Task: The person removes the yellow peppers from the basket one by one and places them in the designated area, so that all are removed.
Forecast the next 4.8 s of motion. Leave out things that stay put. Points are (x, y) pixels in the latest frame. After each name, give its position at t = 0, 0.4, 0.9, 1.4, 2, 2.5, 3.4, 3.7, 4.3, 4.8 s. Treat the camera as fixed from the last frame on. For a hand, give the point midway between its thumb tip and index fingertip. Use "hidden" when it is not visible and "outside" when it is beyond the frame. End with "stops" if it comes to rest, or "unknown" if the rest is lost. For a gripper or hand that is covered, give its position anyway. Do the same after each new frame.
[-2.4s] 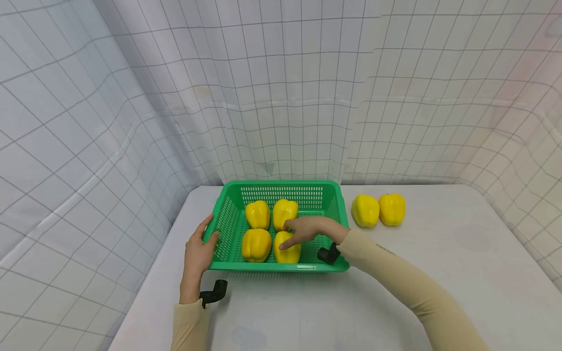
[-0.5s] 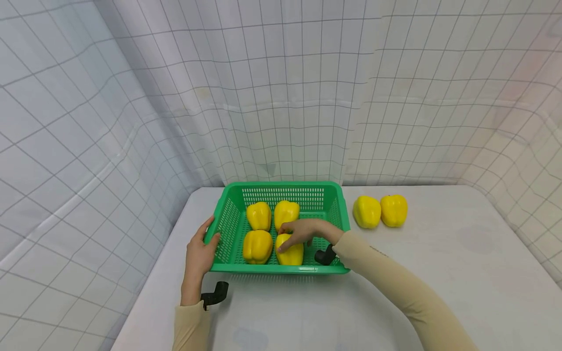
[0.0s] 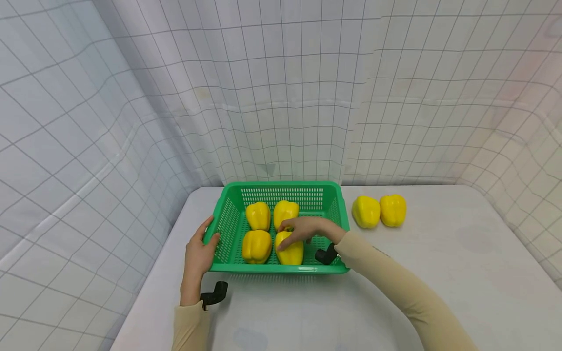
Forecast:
yellow bell pepper: (289, 249) (288, 246) (288, 243) (288, 238) (289, 231) (296, 223) (313, 212) (324, 210) (351, 209) (375, 206)
right hand: (269, 240) (269, 237) (268, 235) (268, 230) (271, 221) (278, 211) (300, 202) (312, 200) (340, 197) (367, 193)

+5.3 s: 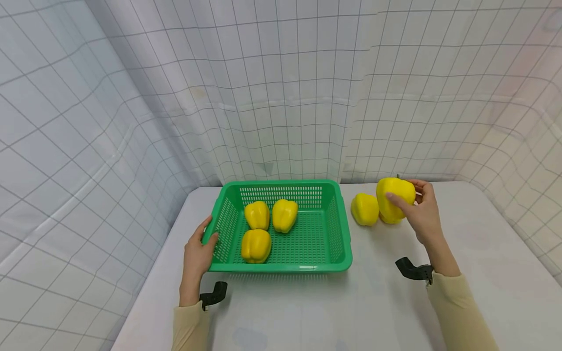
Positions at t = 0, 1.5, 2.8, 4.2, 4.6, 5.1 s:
yellow bell pepper: (395, 199) (422, 200) (418, 206) stops
right hand: (390, 188) (417, 191) (414, 196) (419, 197) (428, 186) (413, 172)

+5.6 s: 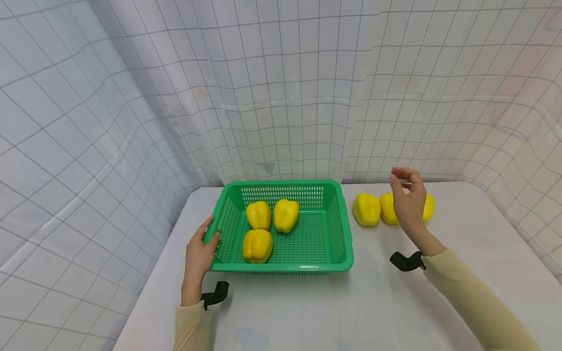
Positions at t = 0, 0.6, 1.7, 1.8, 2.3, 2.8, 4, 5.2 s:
right hand: (384, 173) (345, 179) (291, 183) (289, 184) (281, 189) (277, 199) (271, 205) (271, 210)

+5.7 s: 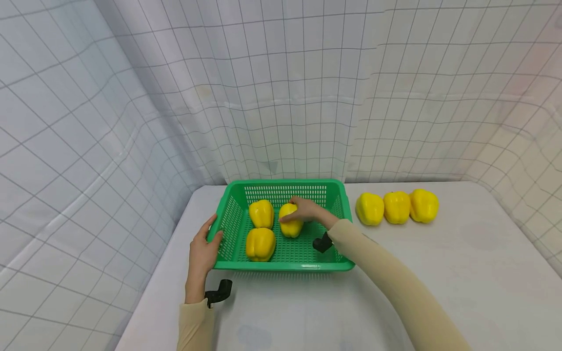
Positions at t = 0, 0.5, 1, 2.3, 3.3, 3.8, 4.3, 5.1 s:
yellow bell pepper: (292, 220) (293, 222) (294, 218) (298, 199) (315, 194) (336, 198) (362, 203) (383, 221)
right hand: (275, 213) (277, 213) (279, 210) (287, 189) (305, 184) (329, 189) (354, 193) (375, 210)

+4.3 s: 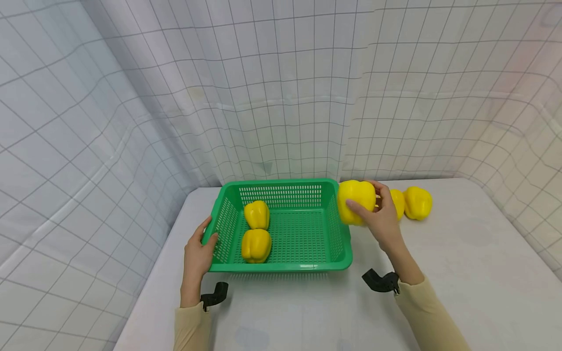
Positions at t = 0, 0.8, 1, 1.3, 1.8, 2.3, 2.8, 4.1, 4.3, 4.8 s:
yellow bell pepper: (357, 202) (377, 220) (378, 224) (376, 228) (374, 233) (375, 235) stops
right hand: (349, 192) (370, 209) (370, 212) (369, 218) (367, 221) (369, 223) stops

